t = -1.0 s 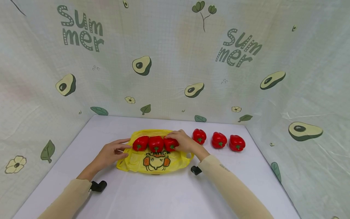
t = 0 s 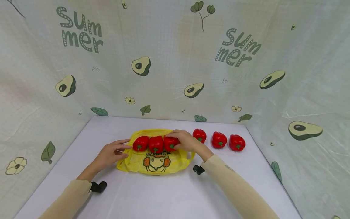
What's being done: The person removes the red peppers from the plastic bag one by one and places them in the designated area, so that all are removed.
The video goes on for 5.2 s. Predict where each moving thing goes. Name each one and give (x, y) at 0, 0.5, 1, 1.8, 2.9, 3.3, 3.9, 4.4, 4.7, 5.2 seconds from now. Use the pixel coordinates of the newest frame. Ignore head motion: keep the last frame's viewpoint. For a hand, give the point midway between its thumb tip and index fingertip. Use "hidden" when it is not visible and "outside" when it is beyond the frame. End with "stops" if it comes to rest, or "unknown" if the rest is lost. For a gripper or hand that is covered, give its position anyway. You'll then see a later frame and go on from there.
red bell pepper: (172, 144) (174, 140) (194, 137) (207, 153) (206, 157) stops
right hand: (169, 144) (173, 141) (193, 138) (207, 154) (206, 159) (205, 160) (204, 160) (203, 154) (192, 150) (168, 148)

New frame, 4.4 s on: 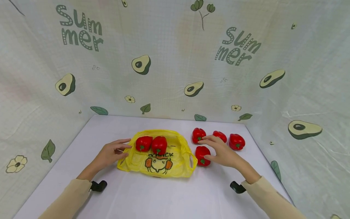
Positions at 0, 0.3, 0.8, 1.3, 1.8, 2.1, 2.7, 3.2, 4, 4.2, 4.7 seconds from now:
red bell pepper: (159, 145) (159, 145) (159, 145) (159, 146) (156, 144) (155, 144) (156, 144) (164, 141) (196, 134) (201, 135) (219, 140)
right hand: (203, 153) (192, 149) (168, 147) (160, 147) (156, 146) (154, 145) (155, 146) (163, 142) (197, 137) (203, 137) (221, 142)

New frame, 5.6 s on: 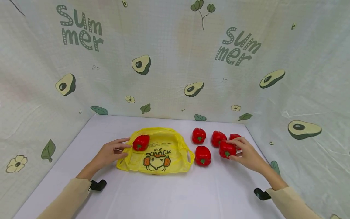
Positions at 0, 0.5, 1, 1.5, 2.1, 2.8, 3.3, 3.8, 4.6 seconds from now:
red bell pepper: (227, 149) (226, 154) (224, 157) stops
right hand: (230, 152) (228, 157) (227, 160) (227, 161) (227, 158) (202, 144) (171, 139) (149, 143) (138, 143)

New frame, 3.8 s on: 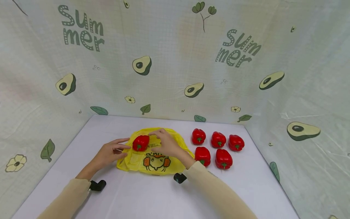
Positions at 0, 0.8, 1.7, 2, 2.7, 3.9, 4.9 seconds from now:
red bell pepper: (141, 143) (140, 143) (140, 143) (140, 144) (149, 148) (212, 137) (243, 151)
right hand: (149, 143) (138, 143) (139, 144) (138, 144) (147, 149) (215, 139) (248, 153)

